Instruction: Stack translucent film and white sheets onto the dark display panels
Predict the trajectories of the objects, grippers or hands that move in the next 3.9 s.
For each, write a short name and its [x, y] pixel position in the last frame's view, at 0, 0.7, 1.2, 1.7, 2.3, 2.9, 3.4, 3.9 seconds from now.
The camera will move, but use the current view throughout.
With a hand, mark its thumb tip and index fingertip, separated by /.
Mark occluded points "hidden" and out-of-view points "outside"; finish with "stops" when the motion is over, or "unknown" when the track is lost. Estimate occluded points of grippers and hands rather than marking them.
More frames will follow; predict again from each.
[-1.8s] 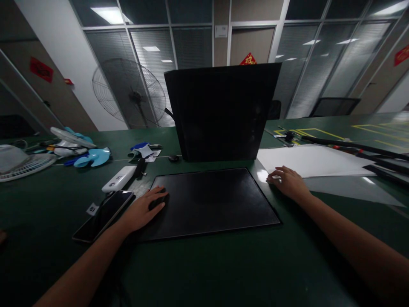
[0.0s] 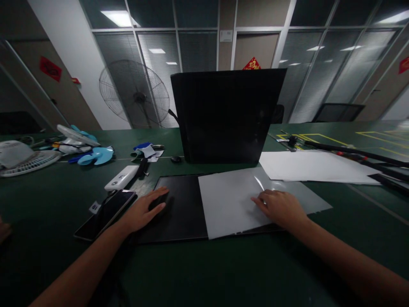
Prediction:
glossy translucent film: [256, 200] [212, 205] [209, 204] stops
white sheet: [313, 166] [313, 166] [313, 166] [313, 166] [313, 166] [317, 166] [319, 168] [321, 171]
right hand: [253, 197]/[260, 203] [246, 209]/[239, 195] [260, 191]/[258, 189] [269, 184]/[270, 186] [275, 182]/[273, 180] [286, 177]/[287, 177] [295, 166]/[298, 168] [334, 166]/[330, 166]

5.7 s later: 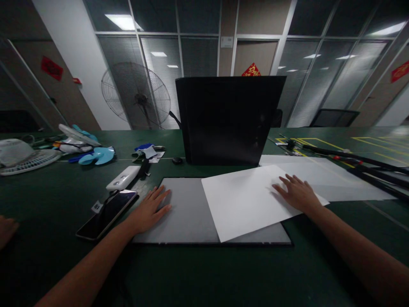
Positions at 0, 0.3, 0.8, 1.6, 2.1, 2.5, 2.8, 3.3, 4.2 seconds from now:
dark display panel: [201, 211] [201, 211] [201, 211] [201, 211] [201, 211] [201, 211] [201, 211] [205, 218] [212, 235]
white sheet: [256, 200] [243, 205] [213, 217] [208, 206] [213, 196] [208, 203] [211, 196] [205, 209] [210, 203]
right hand: [275, 186]/[279, 180] [246, 209]/[243, 200] [252, 207]/[244, 202] [243, 226]/[234, 205] [244, 223]/[237, 200] [244, 233]/[233, 204] [240, 235]/[232, 203] [250, 252]/[235, 216] [257, 232]/[244, 203]

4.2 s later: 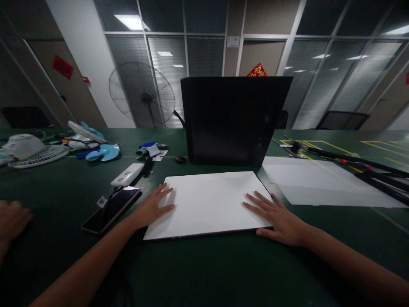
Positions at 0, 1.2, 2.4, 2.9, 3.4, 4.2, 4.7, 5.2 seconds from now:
frosted translucent film: [322, 181] [323, 181] [256, 201] [247, 201] [242, 203] [218, 201] [213, 202] [213, 202]
left hand: [174, 206]/[173, 190] [173, 198]/[172, 192] [170, 198]/[171, 191] [172, 199]/[171, 190] [174, 199]/[173, 190] [169, 199]/[176, 191] stops
right hand: [258, 232]/[245, 203] [287, 193]/[295, 191] [206, 219]/[214, 211] [218, 212]/[219, 194] [270, 196]/[267, 190] [269, 188]/[270, 185] [268, 193]/[265, 188] [277, 190]/[283, 182]

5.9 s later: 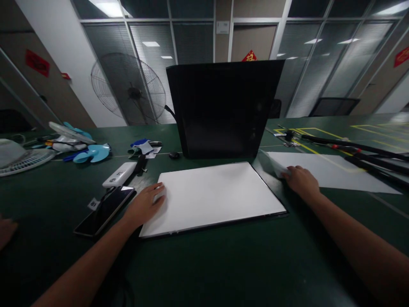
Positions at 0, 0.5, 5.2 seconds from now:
frosted translucent film: [325, 171] [280, 165] [226, 191]
right hand: [282, 172]/[286, 172] [268, 176]/[268, 179] [246, 196]/[241, 187]

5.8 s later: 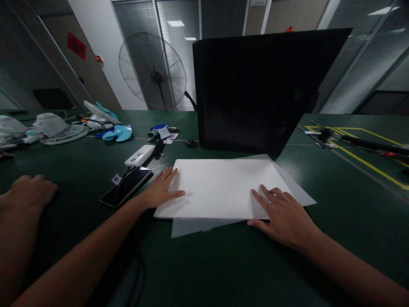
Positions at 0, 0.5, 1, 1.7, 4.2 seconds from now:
left hand: [183, 192]/[178, 170] [181, 181]/[177, 170] [181, 185]/[176, 170] [172, 178]/[176, 170] [178, 185]/[179, 173]
right hand: [248, 220]/[251, 192] [246, 223]/[246, 197] [248, 224]/[243, 198] [261, 221]/[255, 218] unknown

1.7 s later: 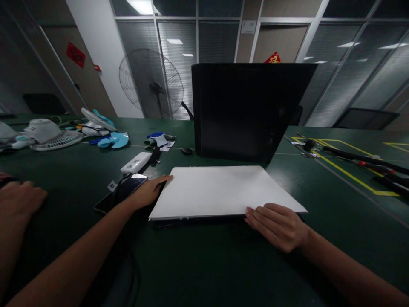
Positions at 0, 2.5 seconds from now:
left hand: [169, 184]/[172, 177] [174, 191]/[176, 180]

